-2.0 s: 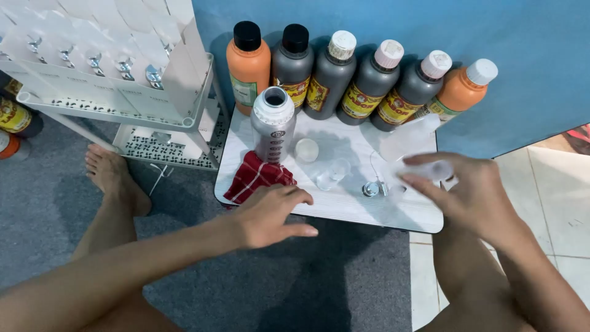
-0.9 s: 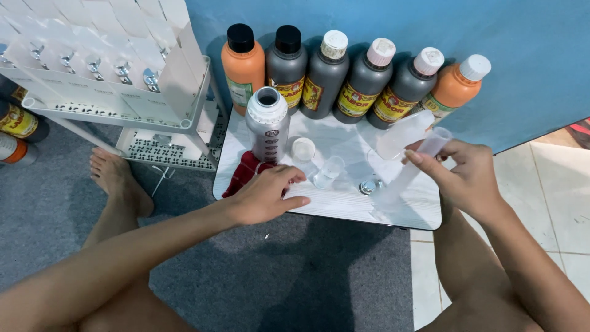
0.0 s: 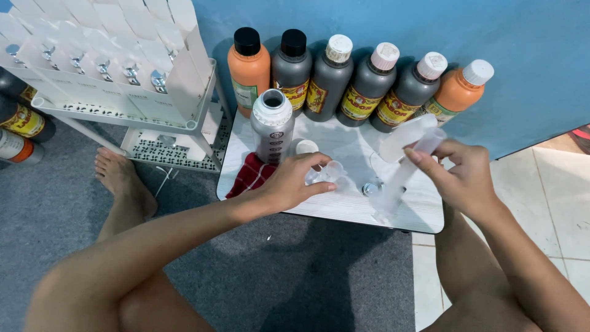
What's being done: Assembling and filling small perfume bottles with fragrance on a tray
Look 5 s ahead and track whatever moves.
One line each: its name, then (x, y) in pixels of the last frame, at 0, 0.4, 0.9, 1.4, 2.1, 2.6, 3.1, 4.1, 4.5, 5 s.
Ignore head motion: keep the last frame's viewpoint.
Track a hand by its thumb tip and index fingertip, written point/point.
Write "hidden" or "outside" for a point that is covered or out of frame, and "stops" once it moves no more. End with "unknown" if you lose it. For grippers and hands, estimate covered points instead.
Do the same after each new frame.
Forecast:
translucent plastic graduated cylinder: (406, 172) (410, 173) (403, 170) (407, 152) (404, 159) (409, 150) (413, 175) (406, 166) (403, 149) (404, 179)
right hand: (413, 157)/(414, 153) (408, 159)/(423, 161) (413, 156)/(421, 159) (407, 154)/(410, 142) (417, 152)/(413, 144) (412, 153)/(415, 141) (416, 159)/(422, 158) (409, 156)/(411, 145) (412, 154)/(407, 141) (407, 161)/(408, 157)

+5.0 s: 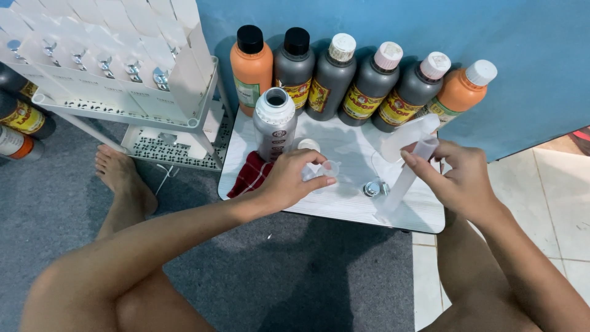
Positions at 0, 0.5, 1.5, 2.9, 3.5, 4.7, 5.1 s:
translucent plastic graduated cylinder: (407, 178) (398, 162) (397, 165) (386, 178) (404, 161) (403, 147) (408, 168)
left hand: (332, 181)/(326, 169) (332, 187)/(325, 166) (326, 187)/(330, 146) (323, 183)/(346, 159) (318, 182)/(343, 160) (327, 179)/(327, 167) (326, 178)/(326, 167)
right hand: (409, 161)/(411, 156) (405, 159)/(406, 152) (403, 163)/(405, 157) (389, 176)/(388, 167) (407, 161)/(405, 153) (406, 143)/(406, 130) (419, 160)/(416, 154)

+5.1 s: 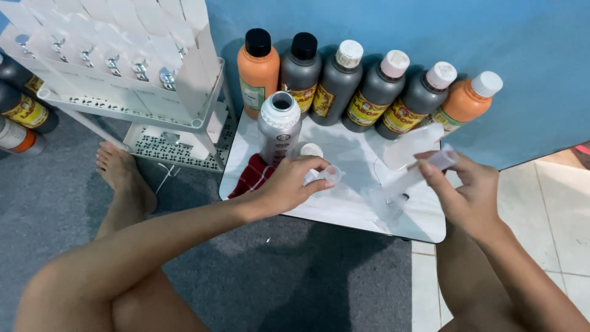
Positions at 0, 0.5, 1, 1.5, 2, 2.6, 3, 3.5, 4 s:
translucent plastic graduated cylinder: (413, 177) (411, 167) (416, 176) (415, 187) (413, 174) (414, 181) (416, 181) (413, 189) (415, 159)

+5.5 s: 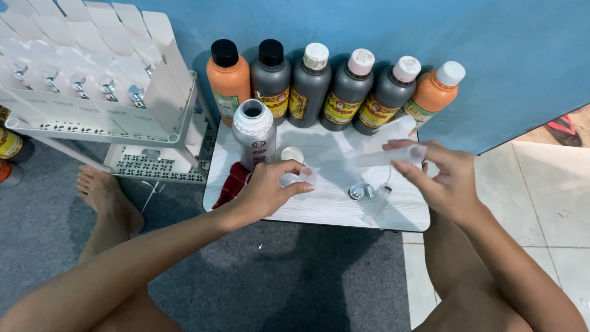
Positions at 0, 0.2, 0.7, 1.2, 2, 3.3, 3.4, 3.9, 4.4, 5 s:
translucent plastic graduated cylinder: (389, 157) (397, 179) (391, 164) (389, 160) (386, 167) (382, 174) (392, 183) (384, 162) (390, 170) (390, 175)
right hand: (389, 162)/(391, 156) (392, 156)/(412, 171) (400, 150)/(400, 167) (390, 150)/(393, 147) (395, 150)/(397, 150) (395, 159)/(397, 156) (394, 157)/(403, 152) (392, 158)/(395, 148) stops

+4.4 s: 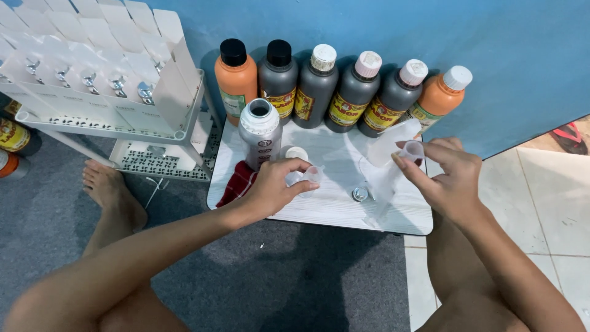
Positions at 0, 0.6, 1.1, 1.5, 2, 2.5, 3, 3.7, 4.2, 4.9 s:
translucent plastic graduated cylinder: (396, 172) (396, 177) (389, 183) (393, 182) (391, 166) (392, 161) (391, 164) (388, 170) (385, 174) (385, 168)
right hand: (396, 157)/(404, 146) (397, 158)/(403, 148) (402, 157)/(403, 154) (410, 157)/(405, 154) (415, 151)/(407, 139) (400, 169)/(397, 143) (389, 174)/(392, 159) (394, 171)/(392, 158) (390, 168)/(390, 163) (385, 162)/(400, 167)

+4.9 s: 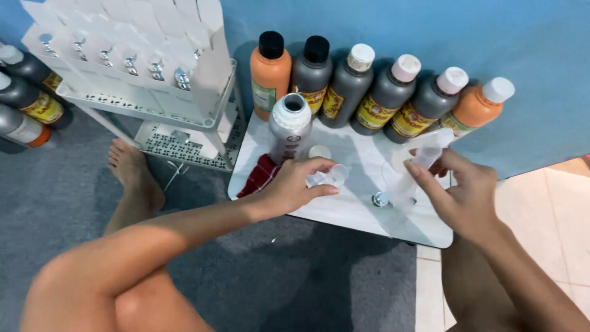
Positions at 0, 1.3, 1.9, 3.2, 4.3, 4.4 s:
translucent plastic graduated cylinder: (413, 173) (395, 178) (392, 179) (399, 182) (405, 187) (408, 178)
left hand: (333, 191)/(334, 166) (339, 185)/(338, 167) (338, 184)/(335, 169) (336, 164)/(331, 170) (341, 192)/(341, 172) (340, 191)/(340, 173)
right hand: (414, 168)/(429, 174) (392, 174)/(393, 173) (391, 175)/(403, 180) (396, 171)/(409, 173) (403, 168)/(411, 171) (407, 167)/(418, 169)

